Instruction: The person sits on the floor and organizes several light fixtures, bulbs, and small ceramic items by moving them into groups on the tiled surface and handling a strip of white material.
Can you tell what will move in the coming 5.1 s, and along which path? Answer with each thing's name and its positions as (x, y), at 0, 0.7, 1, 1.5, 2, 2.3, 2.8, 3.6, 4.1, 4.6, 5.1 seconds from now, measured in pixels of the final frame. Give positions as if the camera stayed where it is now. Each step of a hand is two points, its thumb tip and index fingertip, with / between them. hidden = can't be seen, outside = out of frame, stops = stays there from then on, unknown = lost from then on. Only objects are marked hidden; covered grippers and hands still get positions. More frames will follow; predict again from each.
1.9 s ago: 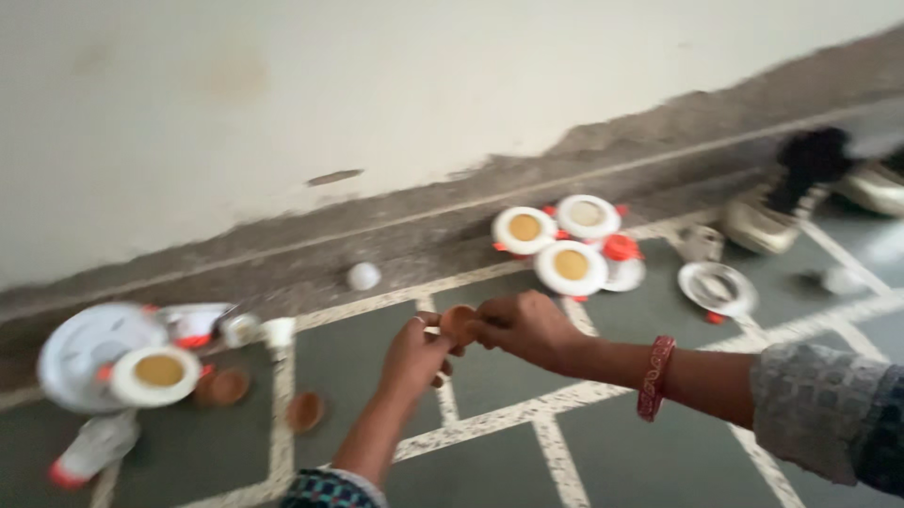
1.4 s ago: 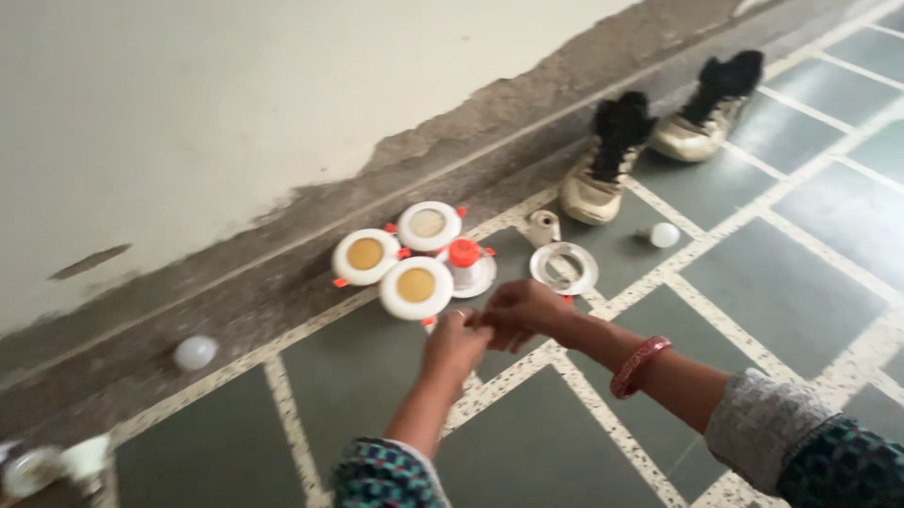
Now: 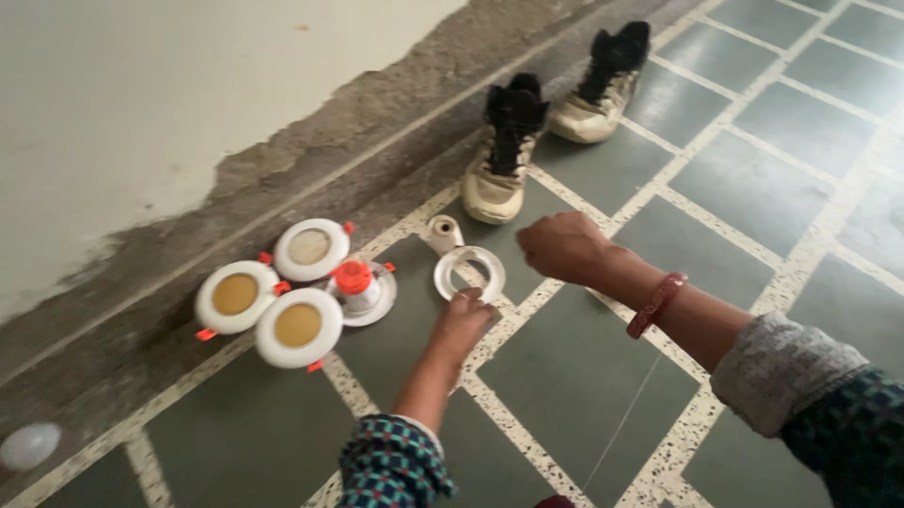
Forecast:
small clay cup: outside outside outside outside outside outside (354, 386) (627, 275) (615, 276) (607, 277) hidden
left hand: (491, 307)/(488, 291) outside/(24, 490) outside outside outside outside (328, 377)/(341, 336) (601, 279)/(601, 273) (596, 281)/(598, 277) (593, 285)/(596, 277) (549, 273)/(548, 261)
right hand: (535, 255)/(533, 248) (142, 467)/(93, 442) outside outside outside outside/(66, 490) (396, 319)/(399, 306) (629, 270)/(622, 263) (620, 274)/(611, 268) (611, 271)/(606, 263) (579, 272)/(554, 255)

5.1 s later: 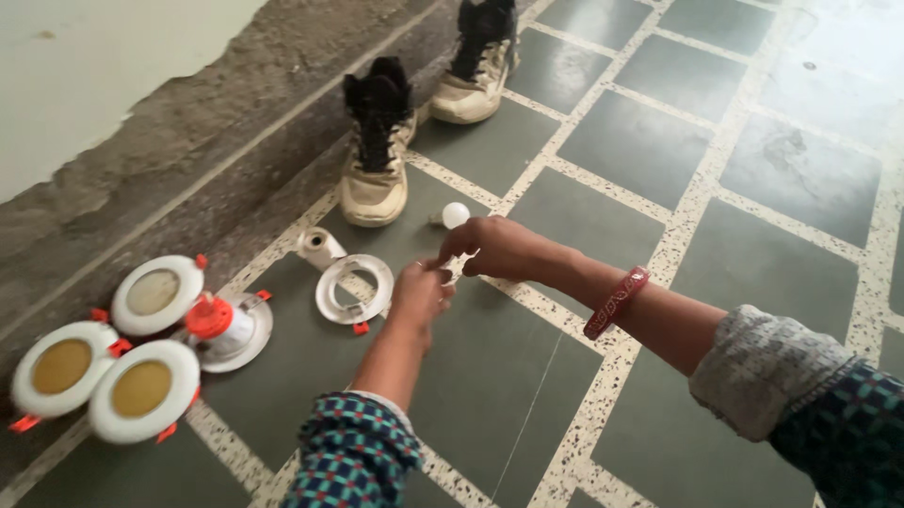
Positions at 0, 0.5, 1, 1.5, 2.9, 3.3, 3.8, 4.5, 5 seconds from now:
small clay cup: outside outside outside outside outside outside outside (12, 424) (460, 264)
left hand: (446, 272)/(447, 258) (256, 382)/(287, 358) outside outside outside outside outside (61, 431)/(93, 408) (480, 286)/(471, 287)
right hand: (469, 268)/(442, 254) (305, 378)/(269, 365) outside outside outside outside outside (91, 362)/(108, 360) (481, 248)/(478, 246)

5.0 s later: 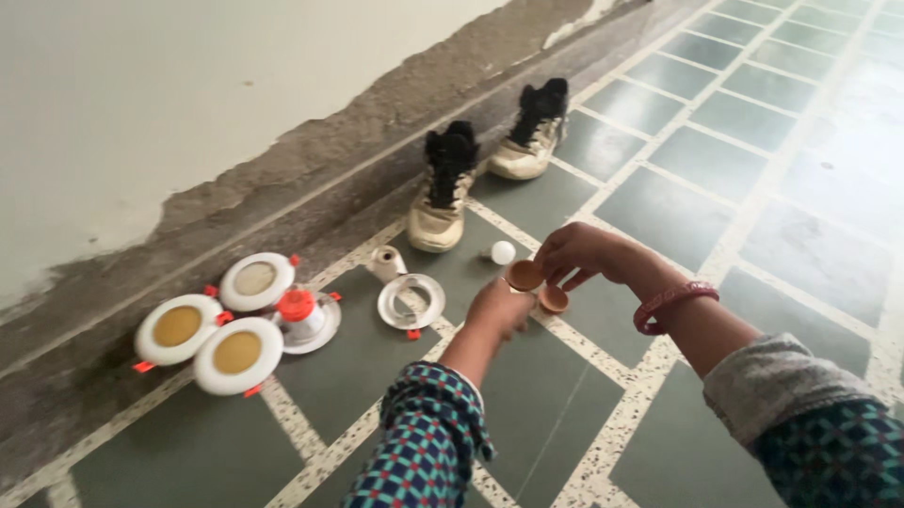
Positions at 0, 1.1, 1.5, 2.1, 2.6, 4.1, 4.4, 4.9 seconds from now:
small clay cup: (525, 275) (555, 290) (550, 312) stops
left hand: (537, 298)/(526, 300) (538, 329)/(532, 324) (537, 327)/(529, 316) (493, 334)/(492, 294) (386, 402)/(384, 363) outside outside outside
right hand: (543, 265)/(538, 265) (565, 296)/(558, 291) (561, 290)/(557, 280) (521, 299)/(506, 286) (391, 358)/(400, 347) outside outside outside

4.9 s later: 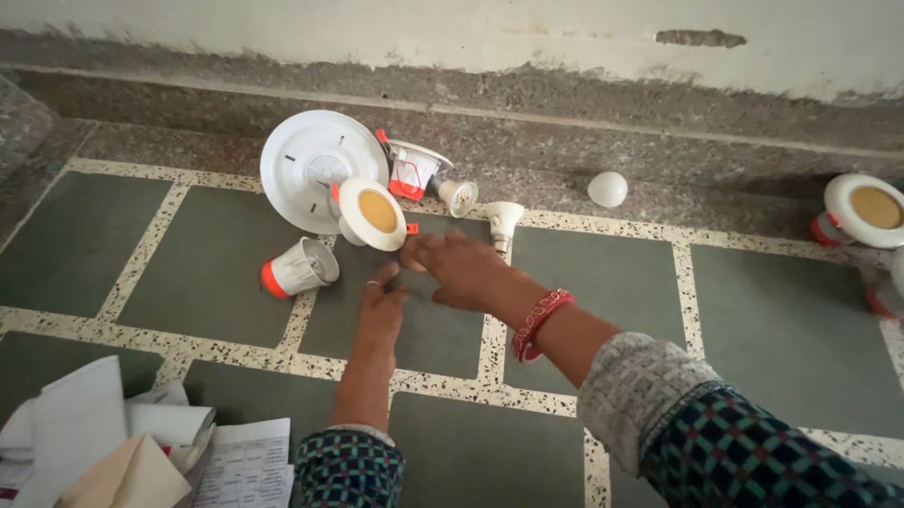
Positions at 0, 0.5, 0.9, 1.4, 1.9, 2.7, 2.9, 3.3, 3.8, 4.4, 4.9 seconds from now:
small clay cup: (412, 257) (451, 298) (509, 296) (694, 252) outside outside outside outside outside outside outside
left hand: (403, 289)/(395, 267) (425, 310)/(411, 277) (497, 303)/(491, 281) (662, 260)/(646, 241) outside outside outside outside outside outside outside
right hand: (441, 299)/(414, 257) (454, 315)/(450, 283) (506, 295)/(502, 288) (707, 248)/(683, 234) outside outside outside outside outside outside outside

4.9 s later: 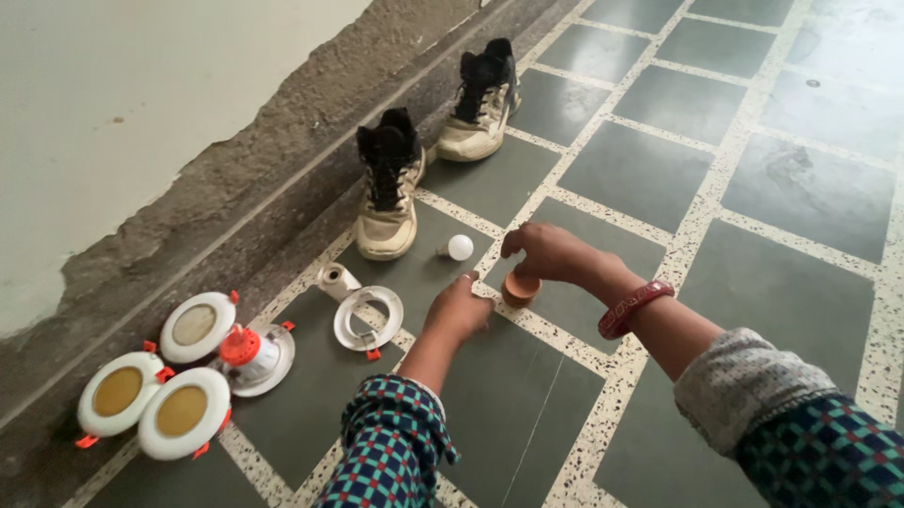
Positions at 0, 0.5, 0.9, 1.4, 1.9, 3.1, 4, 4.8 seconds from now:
left hand: (492, 302)/(477, 273) (416, 320)/(413, 285) (250, 432)/(264, 396) outside outside outside outside outside
right hand: (524, 271)/(505, 254) (444, 306)/(419, 293) (277, 401)/(274, 393) outside outside outside outside outside

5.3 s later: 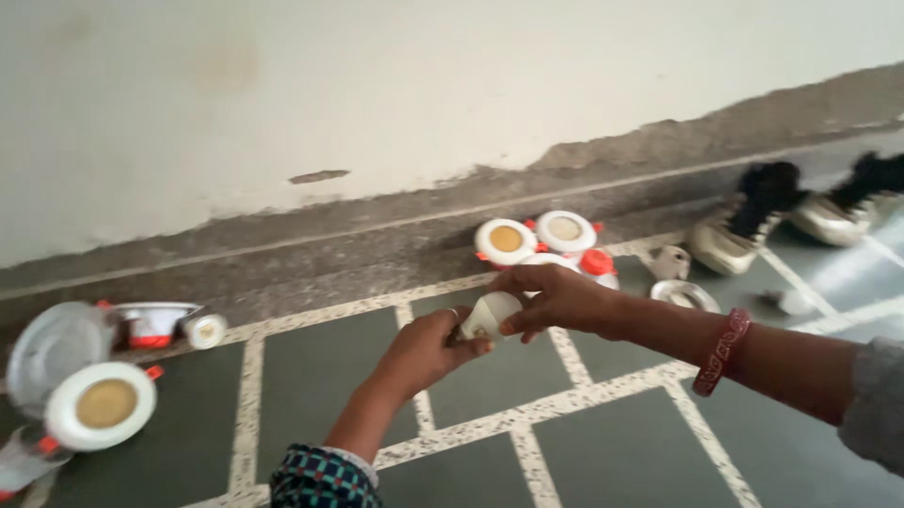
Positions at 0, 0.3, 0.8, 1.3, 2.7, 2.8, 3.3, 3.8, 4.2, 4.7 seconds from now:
white LED bulb body: (480, 320) (566, 305) (701, 336) (816, 359) (814, 307) (816, 308) (816, 311) (815, 315) hidden hidden
white bulb dome cover: (501, 310) (588, 296) (728, 332) (855, 352) (860, 308) (862, 306) stops
white and black high-top sneaker: (743, 220) (743, 220) (743, 220) (743, 220) (743, 220) (743, 220) (743, 220) (762, 222) (802, 203) (837, 204)
left hand: (491, 348)/(471, 325) (585, 332)/(562, 315) (717, 355)/(686, 352) (808, 363)/(771, 345) (793, 353)/(768, 330) (796, 354)/(775, 331) (771, 351)/(749, 322) (756, 316)/(739, 290) (749, 310)/(732, 286) (718, 309)/(708, 284)
right hand: (507, 329)/(492, 294) (599, 333)/(577, 277) (733, 361)/(718, 311) (852, 375)/(842, 335) (819, 304)/(856, 315) (820, 298)/(855, 308) (801, 302)/(806, 300) (722, 277)/(710, 257) (764, 257)/(750, 234) (764, 269)/(750, 245)

